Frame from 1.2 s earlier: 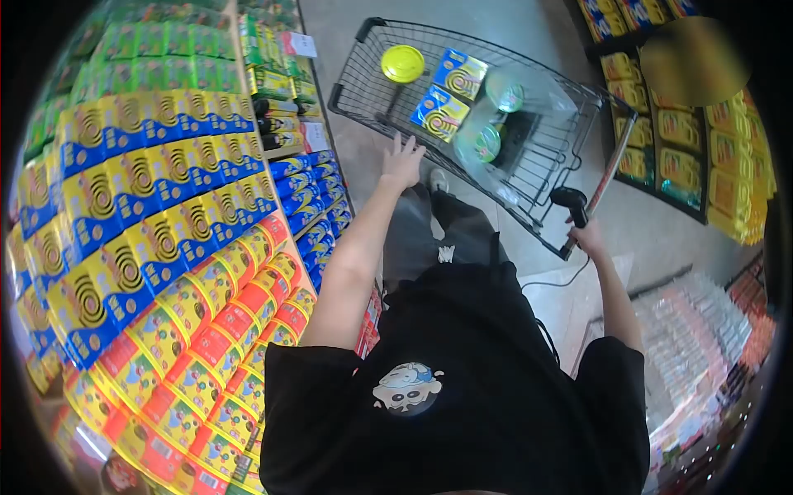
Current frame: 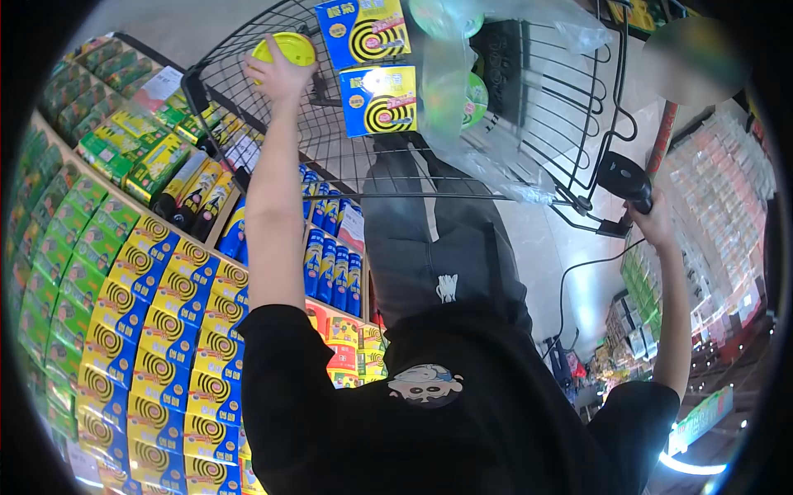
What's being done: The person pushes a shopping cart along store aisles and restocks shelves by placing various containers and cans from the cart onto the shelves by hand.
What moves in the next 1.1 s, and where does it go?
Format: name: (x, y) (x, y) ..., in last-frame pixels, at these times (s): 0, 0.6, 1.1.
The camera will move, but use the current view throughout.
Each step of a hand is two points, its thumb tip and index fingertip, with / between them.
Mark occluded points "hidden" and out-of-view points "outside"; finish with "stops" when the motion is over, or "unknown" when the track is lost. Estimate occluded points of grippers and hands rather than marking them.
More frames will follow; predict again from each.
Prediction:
yellow and red tub with yellow lid: (284, 59) (241, 182) outside
black wire shopping cart: (428, 105) (449, 97) (444, 85)
left hand: (317, 61)/(269, 34) (287, 166)/(198, 131) outside
right hand: (631, 207)/(632, 201) (632, 204)/(629, 183) (632, 184)/(624, 174)

